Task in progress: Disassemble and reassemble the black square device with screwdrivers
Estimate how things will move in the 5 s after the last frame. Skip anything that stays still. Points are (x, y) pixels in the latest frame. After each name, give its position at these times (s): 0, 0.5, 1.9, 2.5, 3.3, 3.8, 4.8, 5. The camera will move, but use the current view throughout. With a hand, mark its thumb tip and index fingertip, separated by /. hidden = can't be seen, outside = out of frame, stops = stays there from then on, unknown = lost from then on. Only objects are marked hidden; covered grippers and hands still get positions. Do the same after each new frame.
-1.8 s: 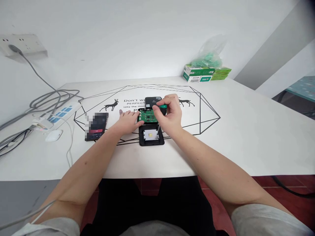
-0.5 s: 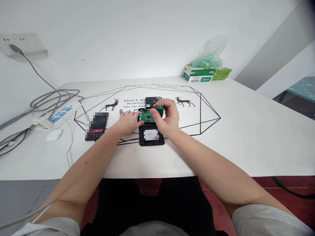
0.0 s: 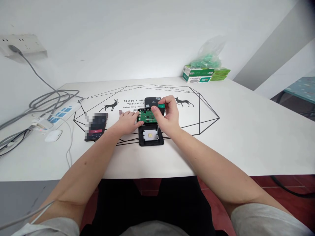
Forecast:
green and black screwdriver: (161, 113) (163, 113) (173, 113) stops
black square device cover with label: (151, 136) (151, 136) (152, 135) (136, 104) (143, 110) (149, 118) (148, 121) (148, 121)
black square device body with green circuit board: (148, 117) (148, 117) (148, 116) (148, 116) (148, 116) (149, 125) stops
left hand: (142, 121)/(139, 114) (142, 121)/(139, 114) (151, 142)/(146, 136) (136, 102)/(138, 106) (141, 112)/(134, 105) (143, 129)/(144, 111) (145, 127)/(144, 117) (145, 127)/(144, 118)
right hand: (154, 107)/(158, 105) (157, 105)/(162, 105) (170, 96)/(176, 96) (158, 109)/(158, 109) (153, 107)/(149, 106) (150, 127)/(147, 110) (146, 127)/(144, 113) (145, 127)/(144, 113)

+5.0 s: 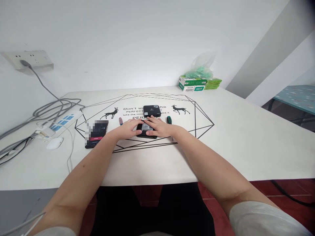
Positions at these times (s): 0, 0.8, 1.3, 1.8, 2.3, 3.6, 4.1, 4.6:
green and black screwdriver: (170, 123) (170, 123) (170, 123) (166, 125) (166, 124) (171, 138) stops
left hand: (144, 134)/(143, 125) (137, 125)/(137, 121) (129, 121)/(130, 124) (128, 121)/(129, 123) (128, 119)/(130, 122) (130, 121)/(132, 124) (131, 121)/(133, 123) (140, 131)/(140, 135)
right hand: (144, 134)/(143, 120) (149, 142)/(142, 123) (163, 119)/(170, 119) (160, 119)/(164, 118) (160, 118)/(164, 116) (142, 129)/(142, 120) (159, 119)/(162, 118) (158, 119)/(161, 118)

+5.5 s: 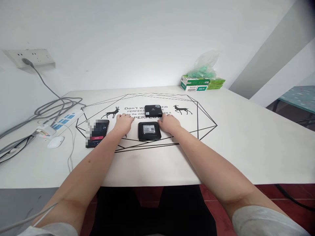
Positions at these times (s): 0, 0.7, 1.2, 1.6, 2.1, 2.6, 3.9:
left hand: (130, 123)/(135, 122) (129, 121)/(134, 123) (128, 120)/(133, 122) (130, 121)/(133, 122) (134, 117)/(137, 120) (148, 117)/(145, 123) (150, 141)/(149, 125)
right hand: (159, 120)/(162, 119) (159, 120)/(163, 118) (160, 120)/(163, 118) (160, 119)/(163, 118) (159, 117)/(162, 114) (146, 120)/(144, 122) (161, 129)/(160, 130)

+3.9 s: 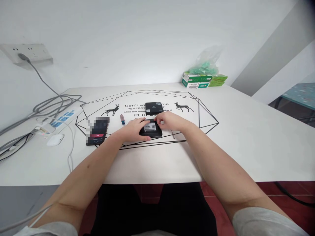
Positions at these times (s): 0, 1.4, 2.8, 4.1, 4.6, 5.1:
green and black screwdriver: (173, 134) (169, 124) (165, 103) (164, 107) (163, 107) (161, 107)
left hand: (150, 139)/(149, 122) (150, 139)/(150, 122) (154, 139)/(152, 118) (151, 142)/(144, 117) stops
right hand: (161, 127)/(160, 128) (165, 112)/(165, 115) (162, 103)/(165, 91) (162, 103)/(164, 99) (163, 104)/(161, 97) (163, 105)/(159, 98)

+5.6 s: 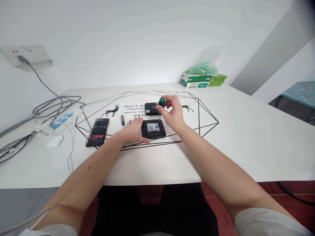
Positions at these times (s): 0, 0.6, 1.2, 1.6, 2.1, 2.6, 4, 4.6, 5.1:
green and black screwdriver: (161, 106) (160, 107) (162, 108) (163, 107) (164, 107) (163, 107) (155, 113) (155, 112) (153, 115)
right hand: (157, 106)/(160, 99) (160, 105)/(161, 99) (163, 102)/(163, 99) (160, 103)/(162, 99) (158, 104)/(163, 100) (162, 102)/(164, 99) (149, 113)/(156, 105) (149, 113)/(156, 105) (145, 118)/(150, 109)

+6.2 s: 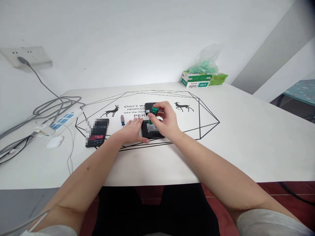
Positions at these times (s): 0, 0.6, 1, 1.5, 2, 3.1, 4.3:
left hand: (150, 141)/(144, 119) (151, 140)/(149, 118) (151, 141)/(150, 121) stops

